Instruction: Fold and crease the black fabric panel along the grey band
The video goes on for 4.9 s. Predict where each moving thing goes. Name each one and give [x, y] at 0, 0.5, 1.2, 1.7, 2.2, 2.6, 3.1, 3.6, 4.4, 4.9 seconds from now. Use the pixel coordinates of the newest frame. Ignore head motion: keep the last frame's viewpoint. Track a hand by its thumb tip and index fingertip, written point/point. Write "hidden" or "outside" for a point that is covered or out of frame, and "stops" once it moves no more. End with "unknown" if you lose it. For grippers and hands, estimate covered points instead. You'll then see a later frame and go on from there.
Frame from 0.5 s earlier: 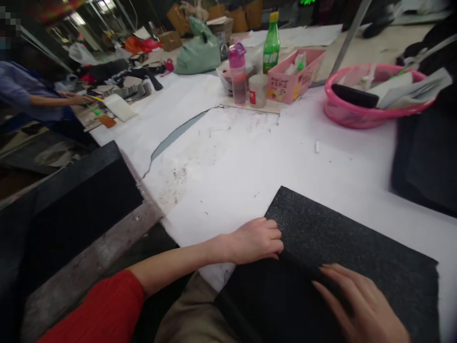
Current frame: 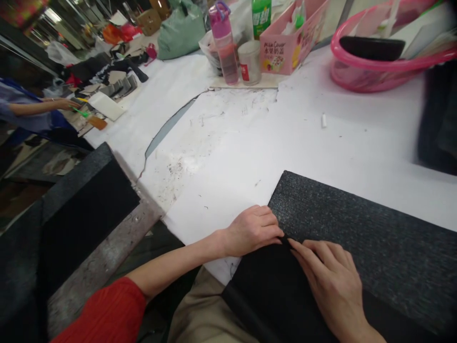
black fabric panel: [293, 295] [295, 285] [293, 281] [293, 282] [293, 283] [293, 283] [295, 284] [303, 290] [317, 306] [322, 306]
left hand: [284, 244]/[281, 235] [266, 234]/[273, 231] [264, 232]/[272, 228] [263, 233]/[269, 230] [263, 232]/[270, 229] [263, 232]/[270, 229] [263, 233]/[272, 230] [261, 234]/[273, 228] [273, 243]/[285, 237] [272, 244]/[289, 239]
right hand: [301, 254]/[293, 242] [305, 254]/[289, 238] [306, 257]/[287, 237] [305, 256]/[285, 236] [304, 256]/[285, 236] [305, 254]/[285, 236] [303, 252]/[285, 235] [303, 251]/[286, 235] [309, 257]/[295, 239] [324, 266]/[305, 248]

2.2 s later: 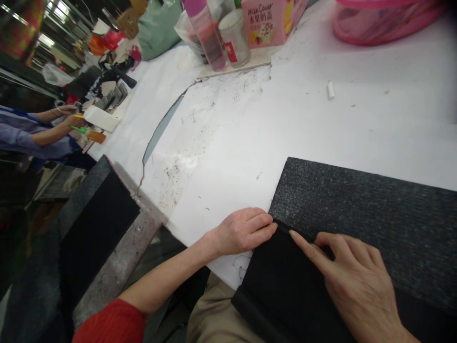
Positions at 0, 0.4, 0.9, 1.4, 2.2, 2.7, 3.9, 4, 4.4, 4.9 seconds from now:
black fabric panel: [310, 291] [310, 291] [312, 292] [323, 300] [342, 319] [349, 318] [385, 342] outside [385, 305] [385, 301]
left hand: [269, 231]/[277, 227] [270, 231]/[276, 227] [269, 232]/[280, 228] [267, 234]/[279, 227] [281, 243]/[295, 235] [281, 243]/[300, 237] [306, 257]/[335, 253] [309, 258]/[339, 255] [320, 239]/[347, 235] [335, 241]/[358, 235]
right hand: [321, 256]/[295, 234] [322, 253]/[295, 234] [319, 250]/[295, 232] [318, 250]/[296, 233] [326, 257]/[307, 237] [346, 267]/[321, 246] [386, 288]/[353, 261] [393, 292]/[360, 265] [403, 265]/[370, 244] [412, 265]/[378, 243]

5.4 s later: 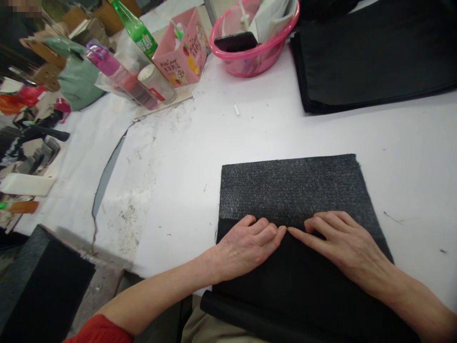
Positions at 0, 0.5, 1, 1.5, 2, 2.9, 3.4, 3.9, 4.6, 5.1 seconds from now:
black fabric panel: [298, 274] [303, 278] [305, 281] [306, 283] [307, 285] [312, 289] [313, 291] [311, 290] [312, 293] [304, 295]
left hand: [271, 241]/[286, 229] [282, 243]/[299, 231] [298, 245]/[313, 233] [316, 249]/[328, 234] [338, 252]/[347, 239] [358, 257]/[370, 243] [362, 258]/[377, 244] [359, 258]/[381, 244] [359, 260]/[394, 247] [340, 253]/[343, 241]
right hand: [313, 237]/[293, 229] [333, 241]/[309, 230] [354, 243]/[328, 233] [370, 247]/[344, 236] [397, 249]/[365, 238] [408, 256]/[379, 241] [424, 255]/[402, 239] [417, 256]/[395, 246] [426, 265]/[405, 245] [413, 275]/[391, 242]

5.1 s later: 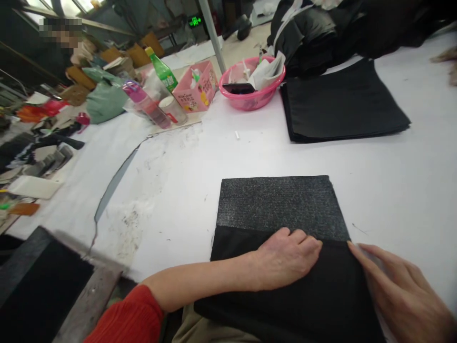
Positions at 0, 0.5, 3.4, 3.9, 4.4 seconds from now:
black fabric panel: [287, 295] [285, 289] [283, 296] [283, 286] [278, 307]
left hand: [314, 254]/[318, 246] [221, 243]/[233, 234] [211, 322]/[209, 331] [209, 325]/[206, 333] outside/[254, 309]
right hand: [374, 277]/[356, 248] [374, 272]/[359, 247] outside/[269, 305] unknown

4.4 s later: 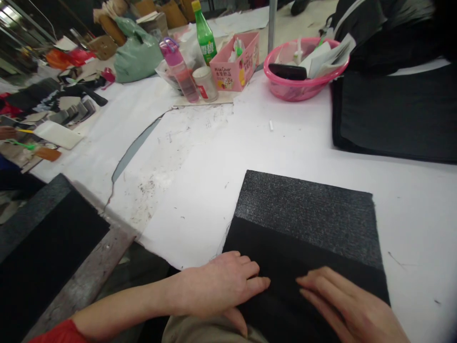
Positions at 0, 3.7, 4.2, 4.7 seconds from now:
black fabric panel: [300, 281] [289, 270] [293, 267] [283, 267]
left hand: [256, 339]/[272, 279] [222, 270]/[235, 259] [235, 230]/[230, 230] [236, 230]/[230, 232]

